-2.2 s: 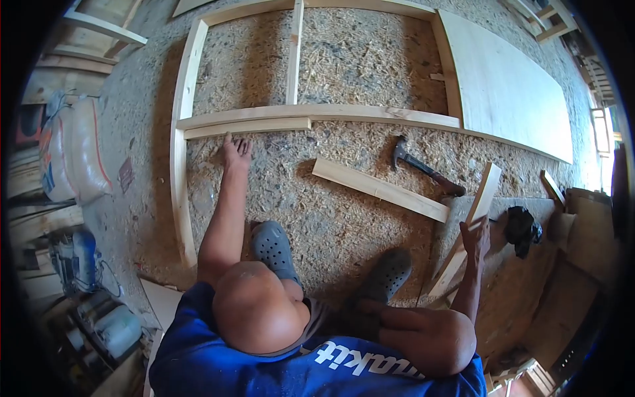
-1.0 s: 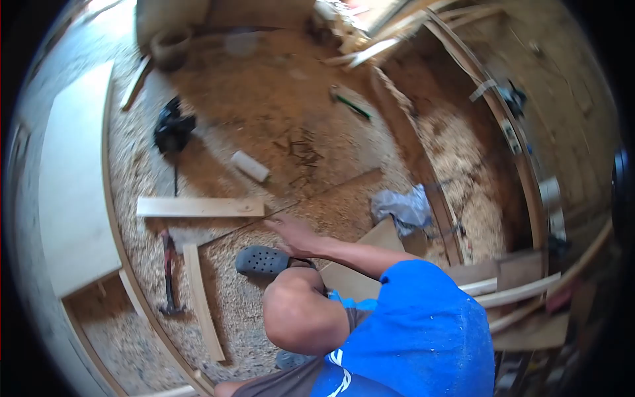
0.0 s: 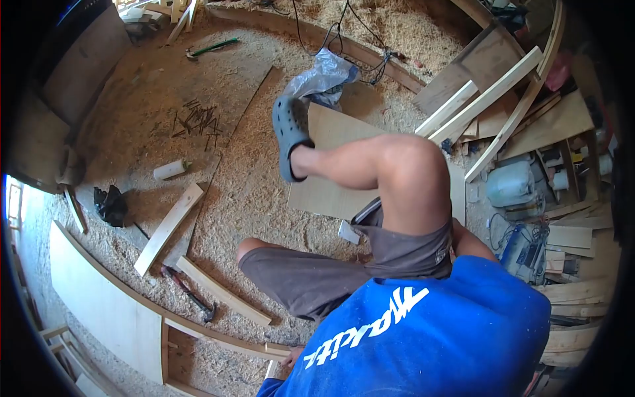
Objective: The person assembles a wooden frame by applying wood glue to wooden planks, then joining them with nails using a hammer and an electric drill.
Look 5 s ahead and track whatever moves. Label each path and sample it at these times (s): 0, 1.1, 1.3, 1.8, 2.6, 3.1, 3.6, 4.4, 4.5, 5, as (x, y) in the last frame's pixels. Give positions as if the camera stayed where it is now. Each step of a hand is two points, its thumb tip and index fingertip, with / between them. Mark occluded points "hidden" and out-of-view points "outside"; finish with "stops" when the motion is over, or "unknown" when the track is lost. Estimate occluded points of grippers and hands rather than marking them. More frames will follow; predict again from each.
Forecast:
red electric drill: (397, 57) (397, 57) (397, 57) (397, 57) (397, 57) (397, 57) (397, 57) (411, 59) (412, 58) (435, 21)
translucent plastic bag: (321, 79) (321, 79) (314, 79) (320, 68) (335, 31) (458, 148) (519, 189) (501, 164) stops
left hand: (279, 337)/(261, 343) (258, 311)/(245, 321) (269, 295)/(254, 301) (242, 268)/(233, 266) (280, 143)/(266, 133) (281, 146)/(269, 135) (269, 149)/(258, 140) (343, 135)/(321, 121) (344, 135)/(321, 122) (337, 76)/(331, 92)
right hand: (411, 227)/(411, 224) (331, 78)/(337, 83) (317, 68)/(322, 71) (325, 67)/(322, 69) (358, 22)/(355, 23) (473, 134)/(473, 139) (531, 169)/(534, 176) (389, 50)/(393, 55) (395, 47)/(398, 51) (447, 32)/(439, 23)

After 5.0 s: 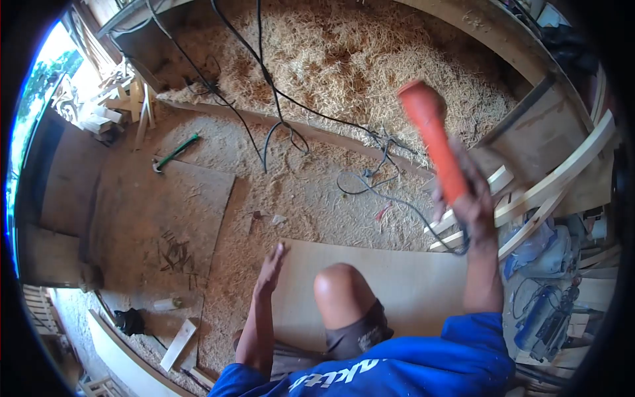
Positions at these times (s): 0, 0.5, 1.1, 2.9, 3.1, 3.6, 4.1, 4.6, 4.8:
red electric drill: (435, 139) (113, 366) hidden hidden hidden outside outside (218, 395) (239, 388)
left hand: (279, 248)/(288, 243) (132, 391)/(126, 378) unknown
right hand: (457, 197)/(447, 141) (264, 390)/(231, 363) (251, 269)/(250, 271) (310, 114)/(294, 94) (317, 129)/(310, 118) (241, 225)/(231, 210) outside (231, 391)/(220, 393) (248, 382)/(235, 388)

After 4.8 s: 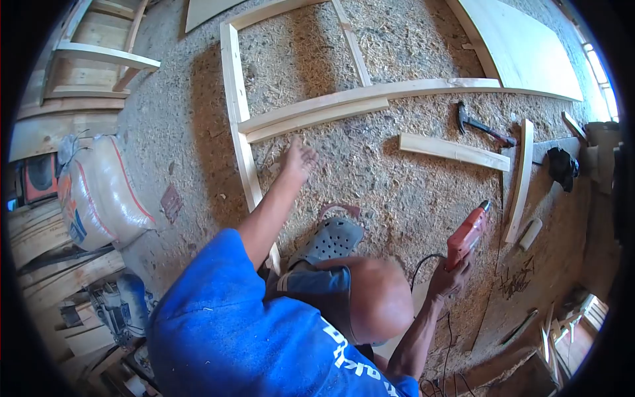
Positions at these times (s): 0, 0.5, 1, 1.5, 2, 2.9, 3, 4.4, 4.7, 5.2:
red electric drill: (466, 234) (437, 222) (439, 222) (439, 222) (439, 222) (439, 222) (439, 222) (413, 172) (411, 170) (408, 169)
short wooden plank: (317, 118) (315, 117) (313, 116) (321, 114) (339, 110) (334, 110) (332, 109) (339, 111) stops
left hand: (302, 133)/(308, 140) (269, 121)/(271, 129) (256, 124)/(269, 127) (252, 125)/(264, 127) (350, 125)/(354, 96) (347, 117)/(372, 93) (346, 116)/(371, 93) (347, 116)/(375, 96) stops
right hand: (456, 258)/(474, 248) (423, 245)/(445, 233) (401, 215)/(419, 203) (366, 108)/(361, 112) (359, 106)/(359, 112) (368, 121)/(373, 121) (394, 153)/(406, 144) (411, 187)/(404, 180) (408, 186)/(402, 178) (404, 185)/(397, 179)

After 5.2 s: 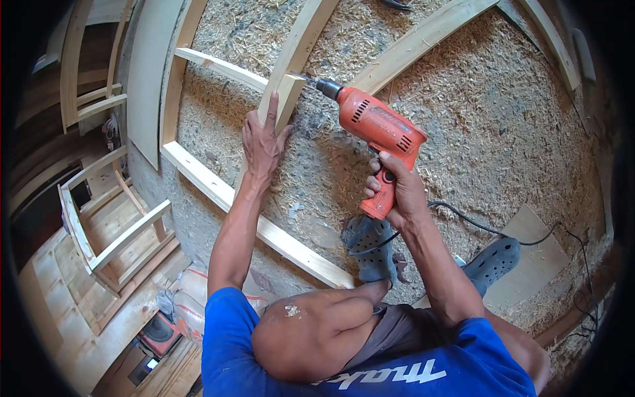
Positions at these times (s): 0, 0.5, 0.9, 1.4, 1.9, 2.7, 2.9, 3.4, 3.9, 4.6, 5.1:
red electric drill: (380, 126) (370, 124) (357, 114) (386, 132) (381, 127) (375, 128) (368, 122) (362, 115) (505, 142) (567, 166) (560, 176)
short wooden plank: (267, 139) (267, 139) (267, 138) (266, 140) (267, 139) (268, 137) (267, 137) (266, 136) (254, 148) (317, 194) (376, 186)
left hand: (287, 130)/(274, 93) (285, 130)/(274, 93) (285, 130)/(274, 94) (287, 129)/(274, 94) (287, 128)/(273, 94) (285, 130)/(274, 93) (285, 130)/(274, 93) (284, 129)/(272, 93) (279, 127)/(267, 94) (356, 165)/(373, 148) (430, 199)/(463, 192)
right hand: (385, 154)/(377, 149) (370, 154)/(367, 148) (360, 145)/(358, 140) (387, 163)/(383, 156) (383, 157)/(379, 148) (373, 158)/(371, 151) (367, 152)/(365, 146) (362, 146)/(359, 141) (510, 198)/(498, 171) (556, 197)/(572, 172) (548, 203)/(574, 178)

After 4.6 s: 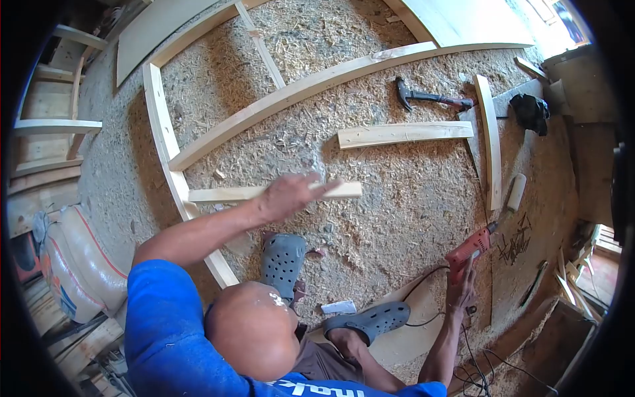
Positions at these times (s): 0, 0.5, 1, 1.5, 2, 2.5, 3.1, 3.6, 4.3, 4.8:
red electric drill: (468, 251) (459, 260) (452, 257) (462, 248) stops
short wooden plank: (275, 193) (321, 212) (287, 188) (243, 140) (238, 133) (243, 132) stops
short wooden plank: (405, 133) (405, 133) (405, 133) (405, 133) (405, 133) (405, 133) (416, 157) (453, 168) stops
wooden plank with drilled holes: (491, 141) (491, 141) (491, 141) (491, 141) (491, 141) (491, 141) (491, 141) (491, 141) (534, 139) (522, 146)
left hand: (317, 187)/(343, 180) (359, 238)/(388, 240) (337, 181)/(362, 169) (267, 124)/(287, 99) (265, 115)/(283, 95) (267, 122)/(285, 95) (263, 120)/(284, 92) (265, 125)/(285, 91) (267, 122)/(288, 90) (267, 124)/(292, 91)
right hand: (453, 273)/(472, 256) (442, 280)/(471, 264) (453, 251)/(475, 240) (412, 196)/(431, 176) (382, 173)/(394, 148) (394, 164)/(398, 135) (420, 163)/(408, 138) (449, 170)/(456, 149) (513, 168)/(528, 168) (513, 196)/(507, 184)

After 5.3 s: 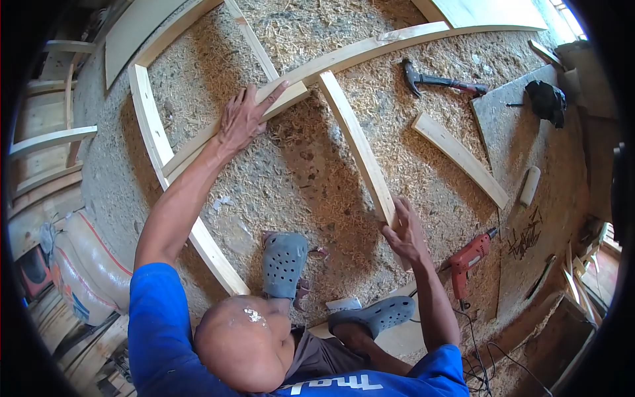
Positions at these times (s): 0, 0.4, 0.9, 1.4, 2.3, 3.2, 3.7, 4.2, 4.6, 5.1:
short wooden plank: (461, 157) (461, 157) (461, 157) (432, 148) (361, 117) (334, 143) stops
wooden plank with drilled holes: (365, 164) (353, 154) (356, 163) (356, 163) (356, 163) (395, 151) (365, 159) (373, 170) (390, 169) (403, 170)
right hand: (384, 227)/(389, 192) (376, 220)/(379, 186) (390, 196)/(403, 170) (445, 170)/(440, 150) (370, 138)/(374, 111) (396, 187)/(404, 165) (373, 205)/(379, 176) (376, 215)/(377, 186) (383, 212)/(387, 187) (391, 213)/(396, 189)

